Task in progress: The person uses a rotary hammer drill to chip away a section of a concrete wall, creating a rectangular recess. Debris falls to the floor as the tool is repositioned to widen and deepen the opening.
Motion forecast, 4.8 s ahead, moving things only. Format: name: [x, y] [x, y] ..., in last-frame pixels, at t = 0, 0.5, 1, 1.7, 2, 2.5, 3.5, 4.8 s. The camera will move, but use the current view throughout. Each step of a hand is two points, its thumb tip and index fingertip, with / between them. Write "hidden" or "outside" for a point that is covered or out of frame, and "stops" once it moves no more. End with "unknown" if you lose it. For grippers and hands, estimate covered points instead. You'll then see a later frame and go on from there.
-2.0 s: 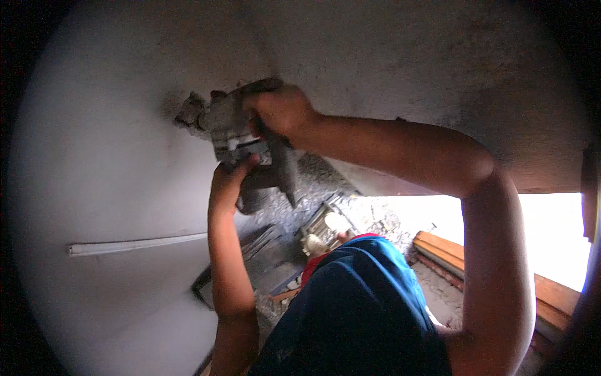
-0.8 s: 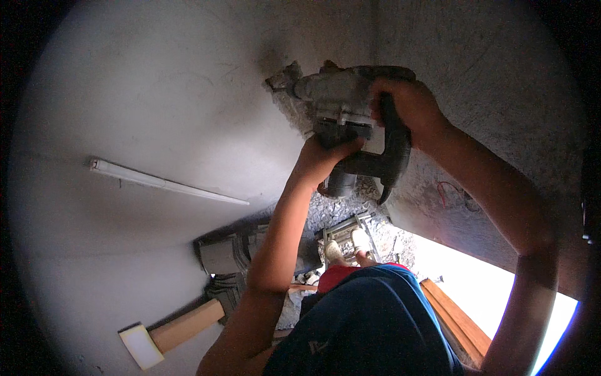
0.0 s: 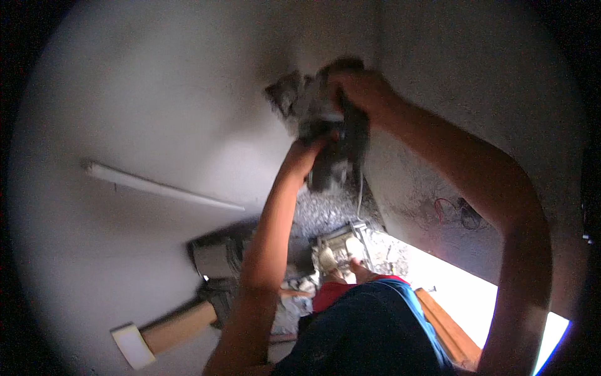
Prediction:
dusty gray rotary hammer drill: [327, 111] [321, 116] [351, 163] [333, 146] [335, 126] [335, 110] [307, 107] [309, 106]
left hand: [332, 132]/[329, 133] [334, 137]/[334, 140] [350, 199]/[340, 185] [354, 187]/[344, 167] [364, 166]/[353, 148] [372, 150]/[354, 129] [348, 141]/[338, 121] [342, 129]/[329, 105]
right hand: [327, 90]/[332, 97] [327, 93]/[330, 103] [374, 169]/[369, 174] [359, 162]/[358, 168] [352, 132]/[357, 138] [356, 124]/[351, 101] [322, 114]/[323, 107] [318, 97]/[322, 88]

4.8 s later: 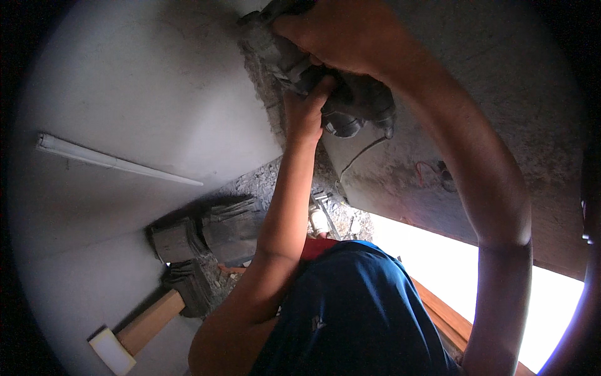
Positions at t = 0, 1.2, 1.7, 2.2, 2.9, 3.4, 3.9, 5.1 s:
dusty gray rotary hammer drill: [296, 55] [329, 112] [311, 77] [320, 59] [303, 75] [285, 103] [301, 102] [259, 128]
left hand: [329, 82]/[311, 60] [340, 162]/[329, 137] [333, 126]/[321, 103] [352, 103]/[339, 87] [338, 124]/[322, 96] [243, 132]/[218, 95] [134, 35]/outside [99, 58]/[106, 51]
right hand: [313, 41]/[319, 32] [358, 136]/[357, 144] [331, 88]/[339, 99] [338, 51]/[359, 68] [300, 80]/[315, 75] [291, 111]/[313, 108] [308, 129]/[321, 120] [250, 173]/[263, 160]

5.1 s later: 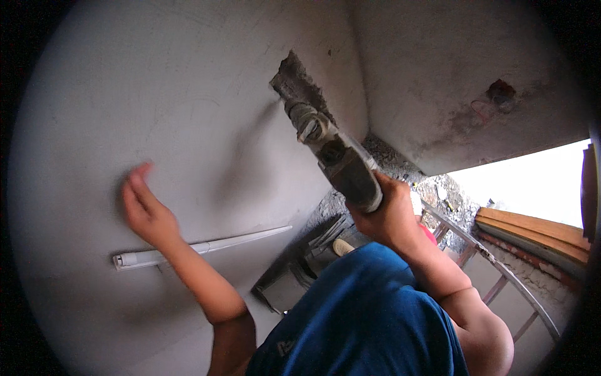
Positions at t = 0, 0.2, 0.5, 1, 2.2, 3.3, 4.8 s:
dusty gray rotary hammer drill: [336, 158] [331, 162] [326, 160] [325, 171] [342, 150] [338, 182] [346, 182]
left hand: [141, 176]/[141, 167] [297, 210]/[284, 194] [356, 199]/[354, 178] [347, 219]/[344, 199] [363, 188]/[356, 164] [348, 210]/[346, 181] [347, 201]/[345, 181]
right hand: [351, 201]/[355, 183] [347, 214]/[356, 194] [345, 211]/[351, 190] [335, 229]/[349, 198] [363, 196]/[366, 181] [346, 229]/[348, 211] [355, 223]/[360, 207]

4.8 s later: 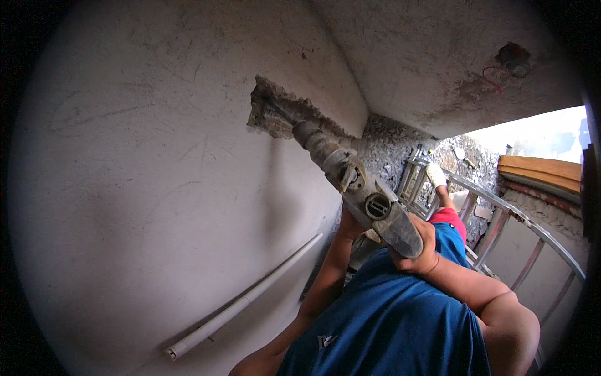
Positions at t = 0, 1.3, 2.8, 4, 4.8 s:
dusty gray rotary hammer drill: [370, 195] [385, 154] [367, 148] [369, 154] [352, 132]
left hand: [375, 208]/[367, 186] [415, 198]/[393, 164] [405, 178]/[379, 149] [412, 186]/[379, 154] [422, 161]/[381, 126]
right hand: [390, 246]/[392, 229] [423, 199]/[433, 178] [406, 200]/[409, 180] [422, 214]/[420, 188] [399, 172]/[409, 124]

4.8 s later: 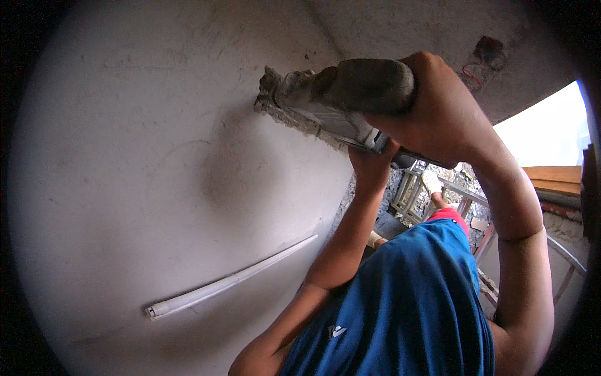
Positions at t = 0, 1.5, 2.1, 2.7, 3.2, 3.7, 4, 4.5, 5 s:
dusty gray rotary hammer drill: [338, 105] [328, 88] [321, 87] [303, 89] [356, 126] [339, 166] [333, 181] [335, 188] [337, 182]
left hand: [402, 137]/[368, 112] [396, 112]/[367, 92] [390, 114]/[352, 97] [379, 107]/[350, 92] [391, 163]/[373, 144] [362, 193]/[359, 175] [366, 224]/[368, 206] [366, 229]/[371, 213] [356, 205]/[361, 186]
right hand: [371, 121]/[380, 89] [348, 95]/[376, 70] [336, 99]/[358, 69] [310, 90]/[339, 85] [387, 159]/[390, 148] [371, 228]/[380, 201] [355, 241]/[361, 209] [356, 256]/[357, 218] [360, 243]/[363, 214]

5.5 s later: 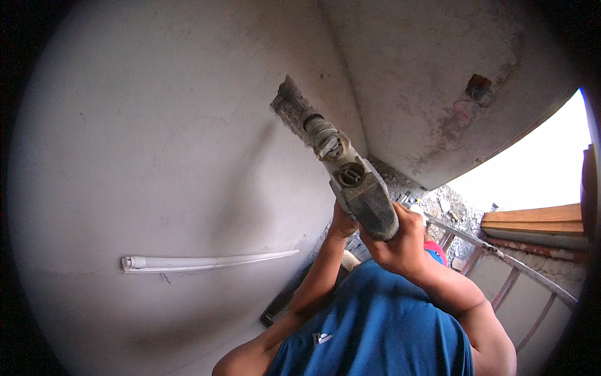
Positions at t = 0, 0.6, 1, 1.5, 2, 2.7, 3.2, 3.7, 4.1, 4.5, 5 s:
dusty gray rotary hammer drill: [352, 176] [327, 190] [323, 188] [329, 177] [348, 137] [323, 140] [363, 180] [350, 191] [344, 197] [345, 189] [339, 191]
left hand: [367, 207]/[362, 183] [356, 208]/[357, 186] [355, 204]/[358, 183] [359, 196]/[362, 176] [374, 169]/[371, 148] [334, 169]/[341, 152] [375, 223]/[367, 190] [361, 210]/[363, 190] [361, 230]/[361, 205] [362, 214]/[360, 192] [353, 225]/[355, 207]
right hand: [364, 233]/[372, 215] [315, 252]/[327, 227] [305, 251]/[318, 223] [318, 234]/[330, 203] [362, 171]/[368, 143] [334, 187]/[345, 177] [372, 237]/[376, 220] [347, 246]/[355, 221] [341, 249]/[347, 229] [341, 245]/[349, 221] [333, 244]/[339, 220]

